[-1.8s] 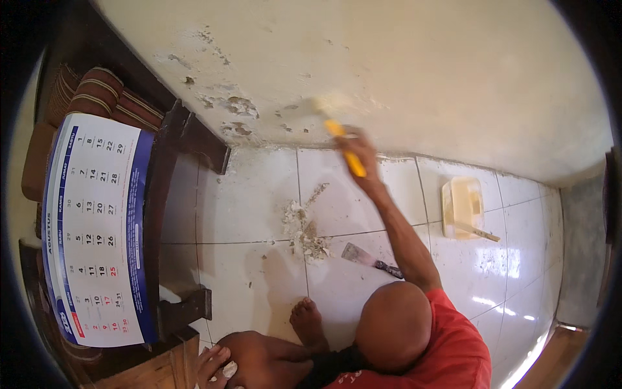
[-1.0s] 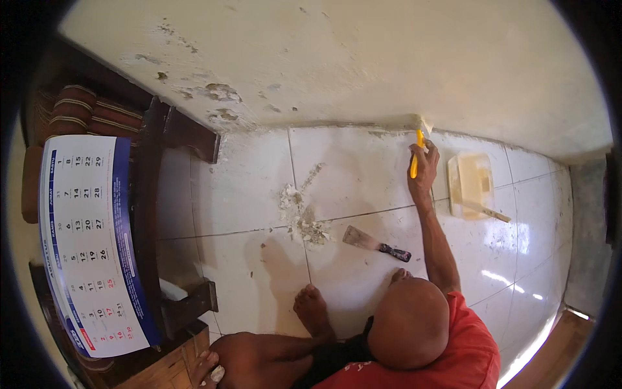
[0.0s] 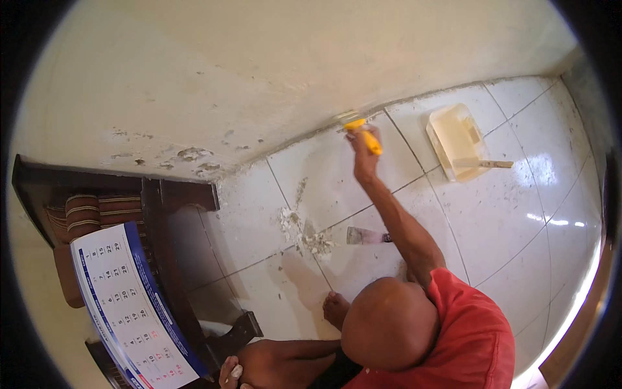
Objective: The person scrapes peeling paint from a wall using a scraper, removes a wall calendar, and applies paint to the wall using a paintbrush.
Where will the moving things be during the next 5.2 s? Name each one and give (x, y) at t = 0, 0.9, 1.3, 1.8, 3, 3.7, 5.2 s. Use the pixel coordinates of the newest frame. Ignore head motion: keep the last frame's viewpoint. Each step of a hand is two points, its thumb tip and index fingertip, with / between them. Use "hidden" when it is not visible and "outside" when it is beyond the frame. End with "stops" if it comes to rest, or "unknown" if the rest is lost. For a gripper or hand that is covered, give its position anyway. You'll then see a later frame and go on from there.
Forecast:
yellow-handled paintbrush: (362, 131) (381, 123) (319, 149) (235, 191) (221, 204) (184, 222) (174, 229)
left hand: (244, 385)/(238, 365) (240, 371)/(236, 352) (205, 361)/(203, 345) (181, 366)/(179, 352) (168, 380)/(166, 369) outside/(158, 381) (155, 377)/(153, 367)
right hand: (359, 131)/(365, 127) (371, 126)/(375, 123) (322, 157)/(315, 150) (244, 200)/(233, 195) (220, 218)/(213, 215) (187, 233)/(178, 230) (181, 236)/(175, 234)

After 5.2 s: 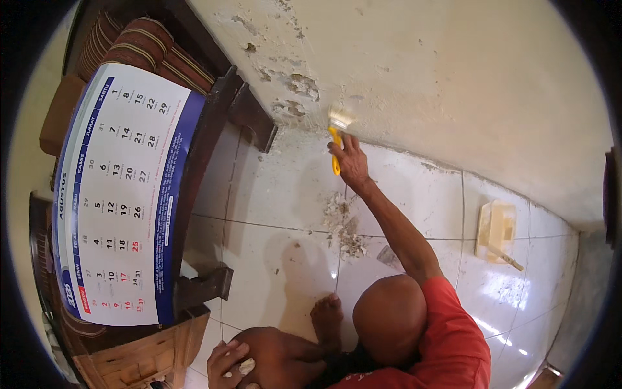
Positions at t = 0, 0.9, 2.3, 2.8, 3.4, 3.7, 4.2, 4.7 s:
yellow-handled paintbrush: (336, 139) (452, 147) (602, 224) (570, 237) (551, 240) (561, 243) (571, 252) (549, 257)
left hand: (254, 383)/(248, 357) outside unknown
right hand: (337, 153)/(333, 144) (438, 168)/(436, 160) (596, 224)/(600, 222) (571, 237)/(571, 231) (550, 238)/(548, 239) (561, 242)/(560, 239) (571, 250)/(571, 247) (549, 256)/(549, 253)

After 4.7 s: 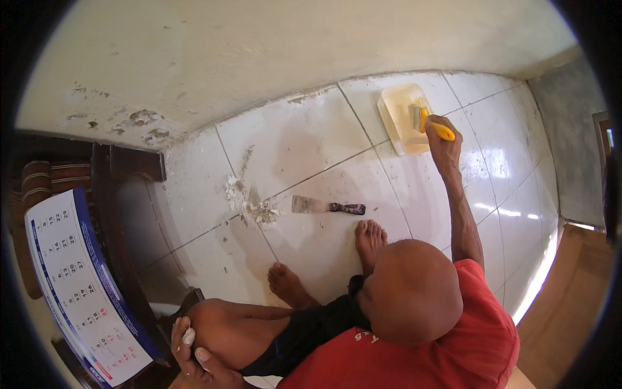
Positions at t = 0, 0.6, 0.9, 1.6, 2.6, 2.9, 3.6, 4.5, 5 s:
yellow-handled paintbrush: (431, 124) (453, 143) (443, 173) hidden hidden hidden hidden hidden (49, 236)
left hand: (196, 349)/(190, 329) (149, 383)/(142, 365) outside outside unknown
right hand: (429, 122)/(429, 119) (468, 150)/(461, 141) (458, 199)/(443, 181) unknown

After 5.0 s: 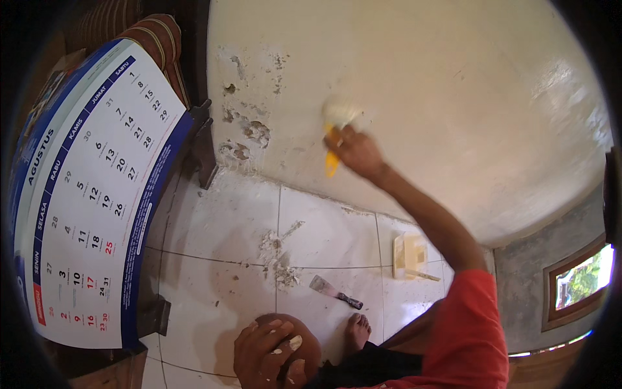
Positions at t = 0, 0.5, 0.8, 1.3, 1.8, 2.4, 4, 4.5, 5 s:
yellow-handled paintbrush: (335, 139) (374, 88) (322, 185) (342, 179) (450, 58) hidden hidden hidden hidden
left hand: (299, 357)/(296, 340) (297, 344)/(293, 328) (302, 360)/(299, 345) (314, 353)/(310, 338) (381, 341)/(366, 324) unknown
right hand: (341, 144)/(332, 136) (371, 98)/(363, 85) (329, 187)/(324, 181) (350, 183)/(342, 175) (454, 64)/(450, 50) unknown

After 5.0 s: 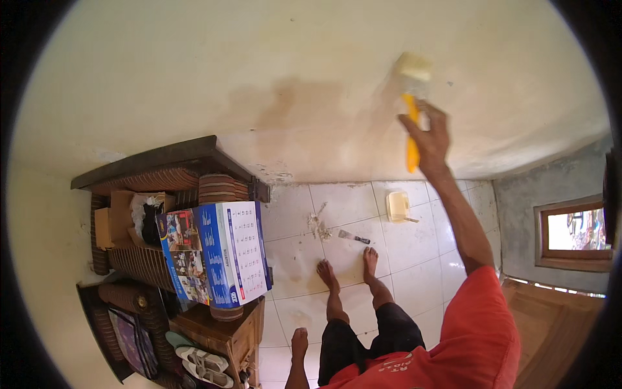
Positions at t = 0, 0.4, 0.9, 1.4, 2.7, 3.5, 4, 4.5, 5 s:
yellow-handled paintbrush: (412, 109) (445, 104) (418, 132) (392, 116) (532, 126) hidden hidden hidden hidden
left hand: (305, 328)/(305, 329) (319, 331)/(318, 331) (324, 326)/(324, 328) (314, 325)/(313, 325) (357, 372)/(352, 367) outside outside outside (460, 388)/(452, 386)
right hand: (407, 126)/(400, 114) (448, 113)/(447, 104) (426, 140)/(420, 126) (396, 130)/(385, 117) (536, 144)/(534, 124) unknown

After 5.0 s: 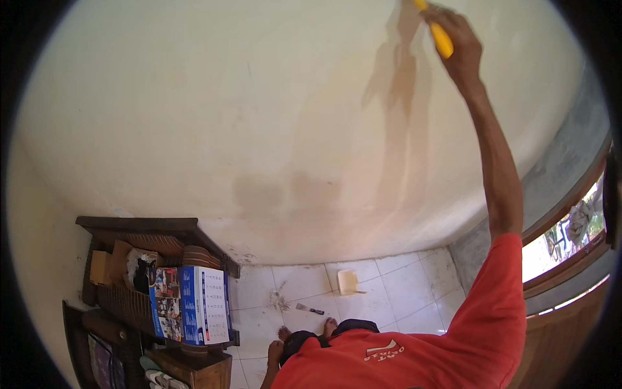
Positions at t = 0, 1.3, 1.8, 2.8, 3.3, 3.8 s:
yellow-handled paintbrush: (432, 23) hidden (497, 20) (349, 255) (346, 272) (346, 272)
left hand: (284, 341)/(285, 344) (325, 324)/(321, 324) (294, 354)/(292, 353) (333, 306)/(329, 306) (329, 301)/(326, 300) (329, 301)/(326, 301)

